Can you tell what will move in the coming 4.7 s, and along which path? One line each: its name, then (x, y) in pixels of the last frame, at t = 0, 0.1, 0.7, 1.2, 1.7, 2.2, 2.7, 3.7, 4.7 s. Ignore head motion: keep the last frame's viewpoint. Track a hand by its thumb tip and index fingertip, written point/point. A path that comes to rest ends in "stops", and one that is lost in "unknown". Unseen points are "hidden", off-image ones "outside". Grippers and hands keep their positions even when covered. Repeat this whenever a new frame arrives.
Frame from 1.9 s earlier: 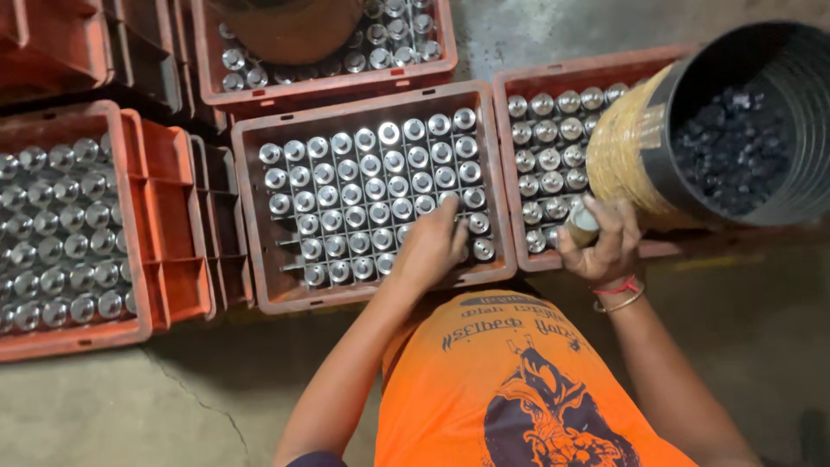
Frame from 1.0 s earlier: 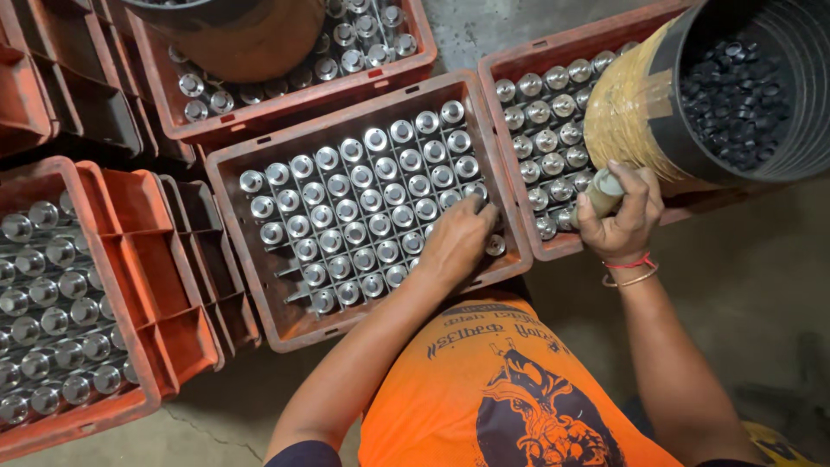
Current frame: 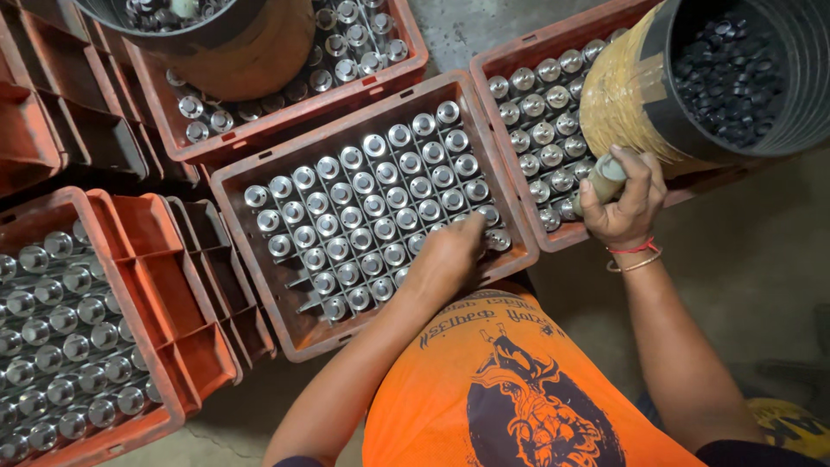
white plastic rod: (603, 180) (603, 180) (607, 220) (540, 242) (504, 211) (735, 63) hidden hidden hidden
left hand: (475, 244)/(478, 228) (482, 245)/(489, 232) (492, 248)/(503, 234) (388, 252)/(380, 237) (310, 277)/(295, 261) (286, 268)/(256, 260) (290, 251)/(264, 236) (290, 251)/(262, 241) (323, 267)/(296, 245)
right hand: (581, 179)/(615, 148) (583, 180)/(616, 150) (607, 236)/(666, 192) (522, 255)/(533, 224) (501, 215)/(500, 180) (679, 119)/(713, 102) (602, 143)/(613, 128) (370, 198)/(382, 184) (370, 207)/(380, 185)

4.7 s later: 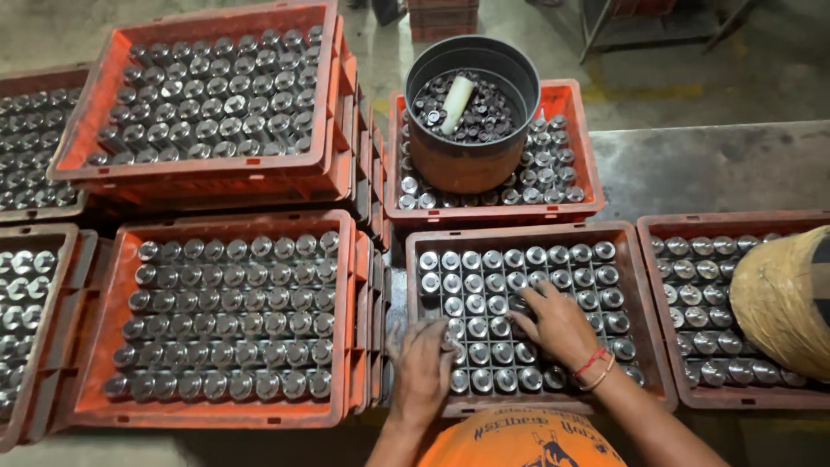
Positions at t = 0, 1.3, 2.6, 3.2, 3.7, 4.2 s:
left hand: (455, 348)/(446, 320) (425, 281)/(422, 279) (425, 291)/(429, 276) (443, 255)/(418, 252) (415, 267)/(417, 266) (425, 259)/(405, 253)
right hand: (511, 312)/(525, 297) (516, 290)/(528, 274) (512, 267)/(534, 248) (529, 260)/(544, 248) (559, 244)/(566, 238) (533, 267)/(558, 238)

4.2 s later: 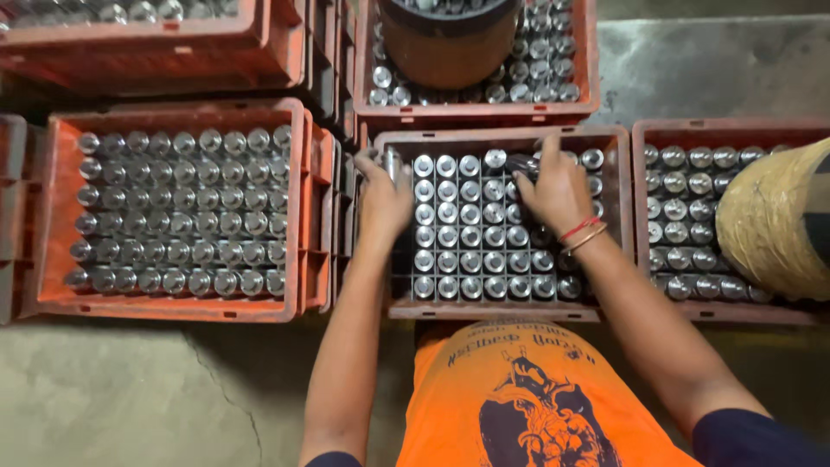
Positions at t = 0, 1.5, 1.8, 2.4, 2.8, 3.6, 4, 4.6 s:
shiny steel cylinder: (469, 166) (439, 163) (451, 162) (472, 160) stops
shiny steel cylinder: hidden (571, 172) (541, 156) stops
shiny steel cylinder: hidden hidden hidden (566, 159) (616, 145) (570, 160) stops
left hand: (400, 160)/(380, 154) (434, 149)/(443, 144) (473, 167)/(460, 147) (449, 165)/(438, 167) (399, 142)/(417, 145) (461, 177)/(440, 167) (446, 186)/(436, 184) (452, 189)/(421, 168)
right hand: (518, 174)/(548, 142) (569, 153)/(573, 145) (534, 168)/(559, 146) (553, 163)/(570, 154) (609, 133)/(615, 127) (583, 163)/(607, 152) (580, 163)/(602, 153) (577, 162)/(591, 154)

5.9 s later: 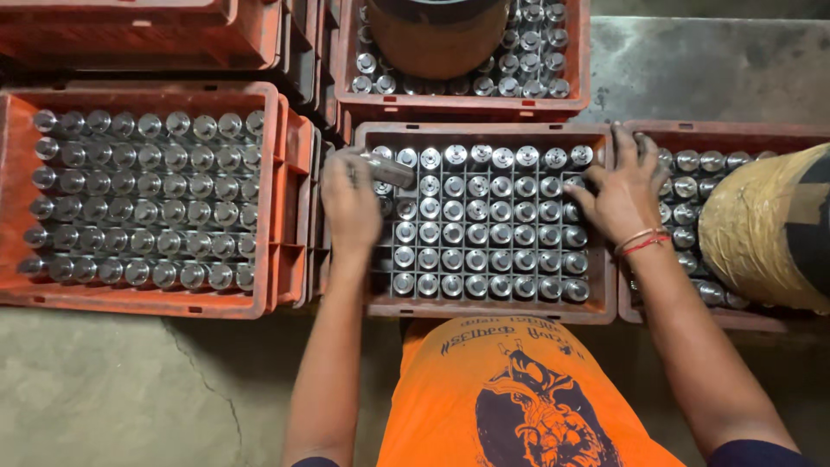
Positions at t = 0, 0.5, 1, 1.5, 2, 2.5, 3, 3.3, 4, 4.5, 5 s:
shiny steel cylinder: (386, 170) (398, 176) (410, 182) stops
shiny steel cylinder: (575, 185) (583, 180) (584, 177) (597, 179) (611, 181) (626, 184) hidden hidden hidden hidden hidden
shiny steel cylinder: hidden hidden hidden hidden hidden hidden hidden hidden (553, 176) (538, 187) (533, 182)
left hand: (369, 164)/(373, 168) (408, 191)/(396, 174) (415, 207)/(398, 205) (378, 193)/(376, 183) (418, 205)/(394, 195) (411, 212)/(413, 202) (467, 194)/(454, 185) (442, 165)/(444, 158) (465, 188)/(473, 180) (510, 192)/(508, 178) (500, 154)/(490, 156)
right hand: (566, 191)/(585, 177) (591, 171)/(604, 164) (580, 179)/(592, 164) (568, 189)/(586, 173) (555, 189)/(570, 181) (619, 173)/(617, 167) (563, 183)/(561, 164) (541, 185)/(554, 177) (573, 170)/(581, 164) (538, 185)/(568, 180) (528, 217)/(551, 204)

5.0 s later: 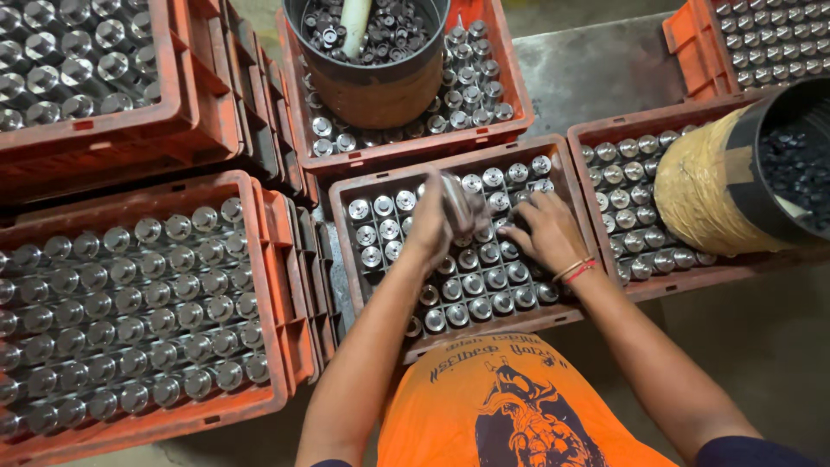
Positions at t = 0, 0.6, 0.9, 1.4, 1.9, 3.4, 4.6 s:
shiny steel cylinder: hidden (547, 210) (537, 224) hidden hidden hidden hidden
shiny steel cylinder: hidden hidden hidden hidden (460, 226) (467, 242) hidden
left hand: (462, 182)/(452, 184) (471, 211)/(478, 198) (478, 231)/(492, 216) (477, 226)/(480, 222) (465, 211)/(449, 195) (462, 224)/(465, 221) (420, 249)/(421, 247)
right hand: (501, 231)/(518, 214) (558, 201)/(553, 197) (521, 228)/(536, 209) (521, 224)/(535, 218) (531, 214)/(541, 209) (537, 220)/(551, 200) (546, 224)/(560, 197)

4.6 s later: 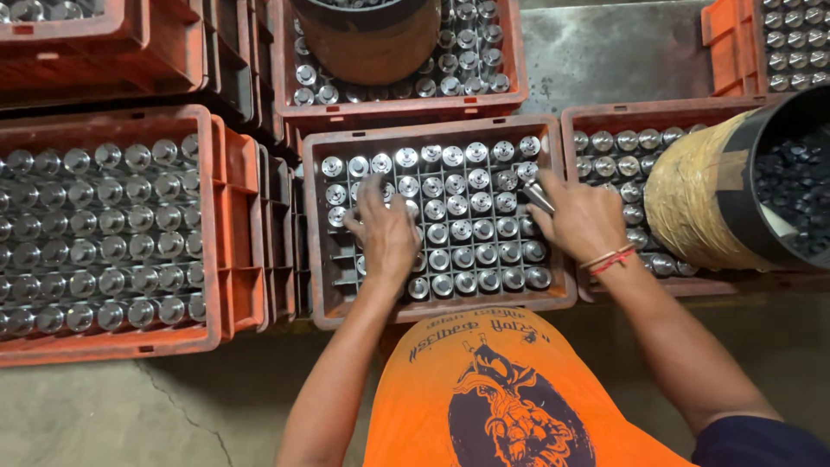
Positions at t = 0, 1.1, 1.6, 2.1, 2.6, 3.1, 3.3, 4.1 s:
shiny steel cylinder: hidden (535, 222) (560, 210) (548, 214) (537, 218) (527, 222) (567, 220) hidden
left hand: (400, 217)/(401, 215) (400, 212)/(384, 201) (380, 209)/(367, 205) (386, 204)/(357, 185) (386, 224)/(381, 202) (412, 202)/(379, 184) (413, 202)/(392, 195) (364, 168)/(357, 168)
right hand: (530, 208)/(550, 182) (543, 224)/(548, 209) (545, 212)/(556, 187) (524, 240)/(535, 225) (501, 232)/(524, 218) (528, 225)/(539, 213) (607, 203)/(595, 209) (501, 235)/(517, 216)

